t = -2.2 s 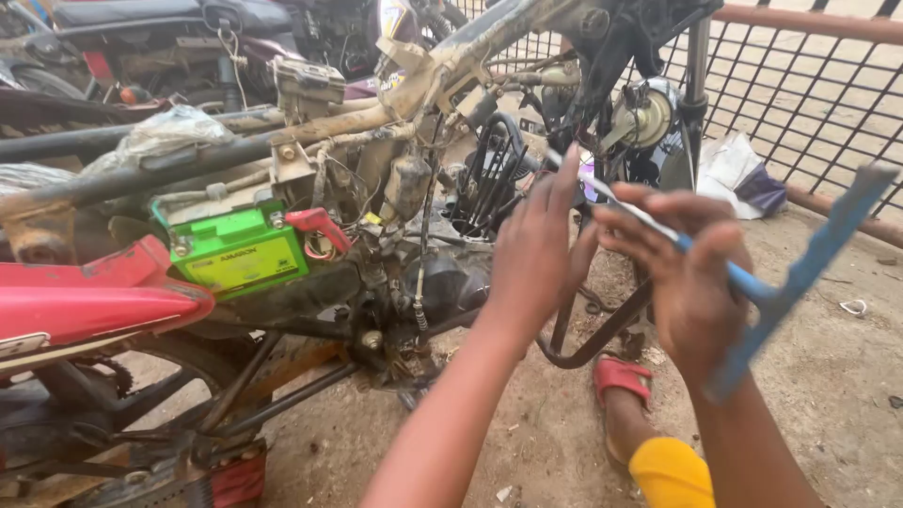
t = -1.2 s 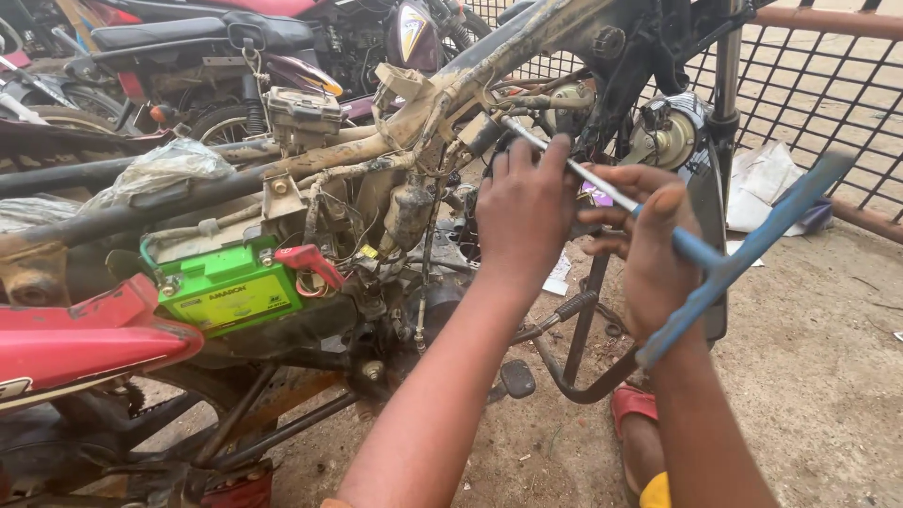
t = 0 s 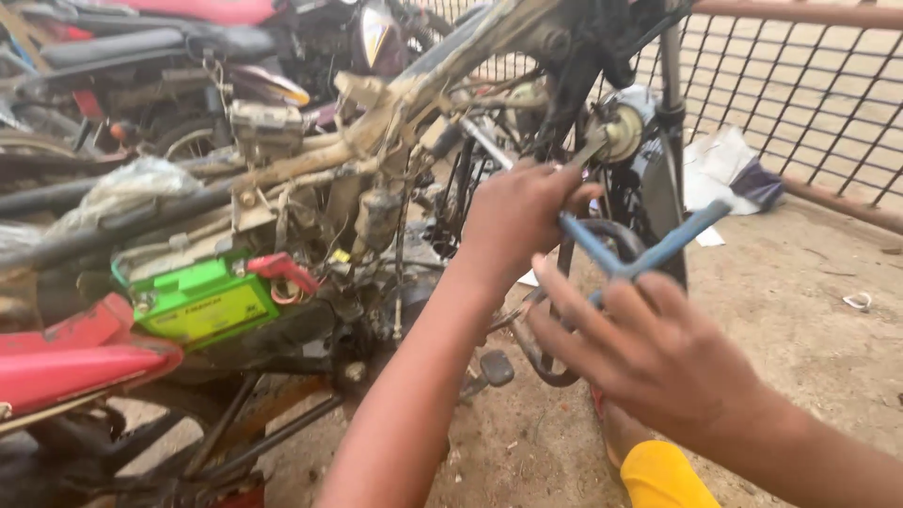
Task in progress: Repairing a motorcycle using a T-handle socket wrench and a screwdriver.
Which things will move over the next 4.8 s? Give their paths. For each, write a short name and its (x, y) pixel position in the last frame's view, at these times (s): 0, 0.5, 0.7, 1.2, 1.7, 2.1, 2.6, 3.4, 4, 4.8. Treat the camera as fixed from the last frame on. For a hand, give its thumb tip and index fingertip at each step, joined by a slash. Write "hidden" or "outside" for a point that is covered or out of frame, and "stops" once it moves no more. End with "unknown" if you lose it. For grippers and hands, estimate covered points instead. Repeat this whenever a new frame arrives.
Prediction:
blue T-handle socket wrench: (567, 222) (568, 215) (565, 212) (568, 229) (571, 223) (562, 229) (504, 350) (394, 428) (395, 436) (402, 448)
left hand: (599, 188)/(571, 186) (598, 170)/(573, 178) (601, 166)/(570, 179) (592, 175)/(567, 184) (582, 170)/(550, 184) (571, 170)/(542, 183) (511, 277)/(494, 277) (452, 448)/(433, 435) (452, 449)/(435, 437) (454, 458)/(440, 441)
right hand: (592, 341)/(536, 305) (697, 247)/(682, 155) (547, 381)/(523, 333) (572, 406)/(525, 346) (664, 318)/(666, 286) (646, 321)/(654, 257) (597, 232)/(580, 222) (441, 133)/(455, 138) (436, 146)/(453, 147) (435, 141)/(447, 132)

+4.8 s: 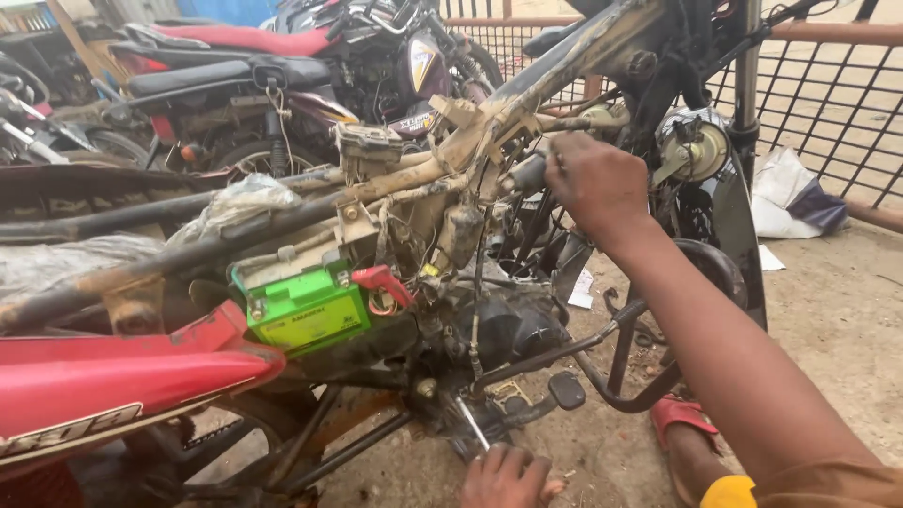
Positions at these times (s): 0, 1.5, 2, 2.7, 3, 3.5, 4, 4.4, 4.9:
blue T-handle socket wrench: (499, 473) outside outside outside (484, 506) (556, 505) (554, 476) stops
left hand: (559, 484)/(537, 466) outside outside outside outside/(523, 500) (555, 472)/(557, 454) (552, 449)/(549, 443) (553, 453)/(548, 444) (563, 455)/(547, 443)
right hand: (547, 160)/(557, 151) (504, 379)/(504, 371) (496, 384)/(495, 382) (498, 377)/(498, 378) (498, 375)/(498, 374) (619, 463)/(593, 456) outside/(570, 484) outside/(561, 483) outside/(562, 486)

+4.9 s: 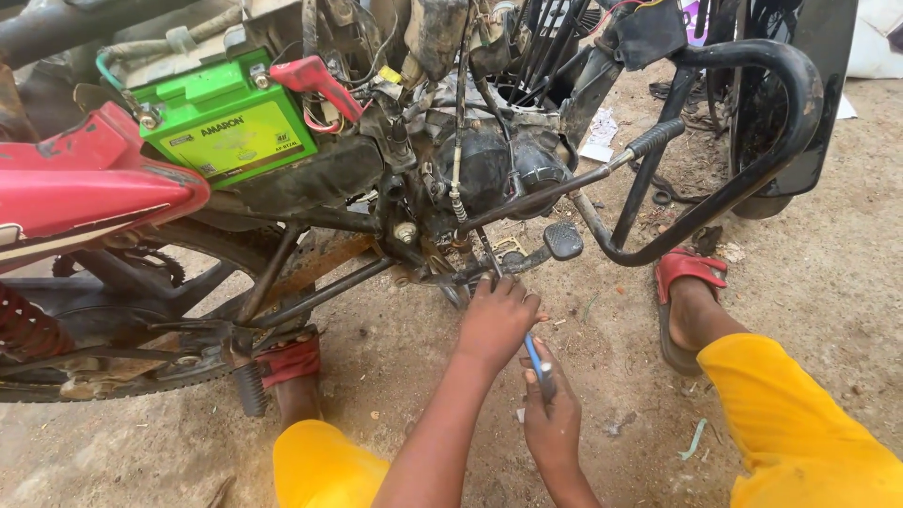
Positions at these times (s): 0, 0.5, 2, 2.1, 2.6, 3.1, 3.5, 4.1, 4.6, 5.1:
blue T-handle socket wrench: (525, 333) (522, 336) (546, 321) stops
left hand: (542, 317)/(527, 305) (533, 331)/(522, 308) (524, 303)/(526, 297) (526, 307)/(529, 300) (527, 310)/(529, 303) (530, 310)/(530, 301) (525, 312)/(528, 301) (536, 316)/(534, 307) (532, 311)/(532, 298) (531, 309)/(530, 299)
right hand: (529, 373)/(538, 345) (529, 380)/(531, 345) (604, 384)/(617, 356) (594, 372)/(623, 345) (559, 371)/(571, 357) (567, 373)/(578, 356) (567, 381)/(567, 352) (580, 382)/(569, 387) (559, 387)/(605, 353) (587, 374)/(567, 396)

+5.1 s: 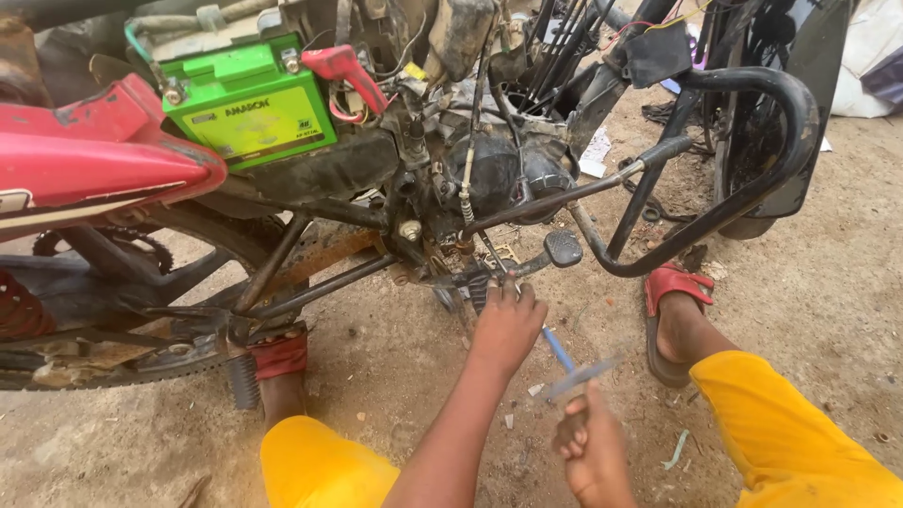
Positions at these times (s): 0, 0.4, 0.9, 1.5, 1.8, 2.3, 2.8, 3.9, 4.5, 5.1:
right hand: (583, 386)/(563, 407) (598, 386)/(613, 365) (559, 394)/(586, 355) (557, 395)/(580, 357) (558, 394)/(580, 356) (566, 382)/(578, 356) (593, 383)/(572, 391) (591, 382)/(572, 394) (577, 393)/(584, 352) (561, 382)/(563, 349)

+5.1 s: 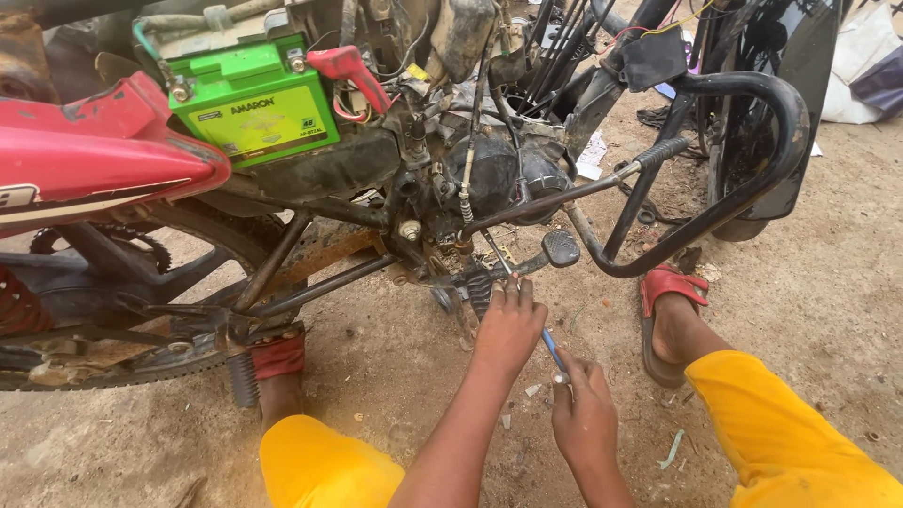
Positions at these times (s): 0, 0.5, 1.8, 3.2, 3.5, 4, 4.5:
blue T-handle socket wrench: (545, 334) (545, 334) (545, 333) (521, 328) (517, 329) (521, 334) (511, 349)
left hand: (531, 319)/(527, 306) (530, 320)/(526, 305) (530, 317)/(527, 308) (591, 363)/(575, 359) (580, 375)/(562, 367) (584, 375)/(575, 363) (600, 376)/(580, 384)
right hand: (559, 381)/(562, 349) (557, 382)/(557, 350) (576, 374)/(569, 375) (666, 313)/(672, 307) (648, 316)/(655, 308) (533, 364)/(523, 354) (647, 317)/(660, 302)

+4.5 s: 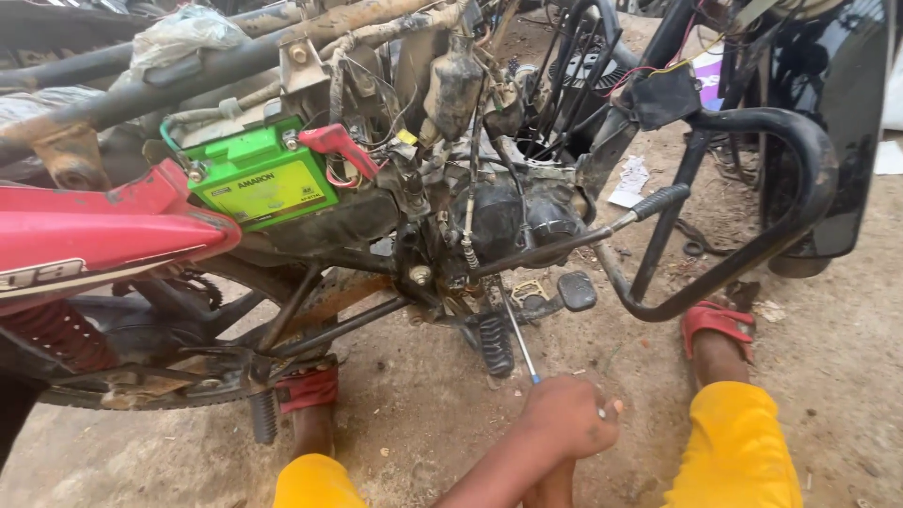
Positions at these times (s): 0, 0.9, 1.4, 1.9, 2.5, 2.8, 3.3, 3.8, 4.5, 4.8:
blue T-handle socket wrench: (536, 378) (587, 370) (703, 418) (647, 385) (571, 342) (561, 342) (545, 348) (543, 345) (534, 358) (537, 373)
left hand: (613, 413)/(594, 421) (479, 378)/(468, 350) (487, 382)/(495, 326) (495, 365)/(507, 320) (504, 370)/(511, 323) (506, 373)/(511, 325) (509, 379)/(512, 326) (509, 379)/(513, 325) (561, 453)/(565, 370) (586, 415)/(561, 427)
right hand: (692, 349)/(708, 333) (594, 399)/(609, 403) (731, 413)/(722, 382) unknown

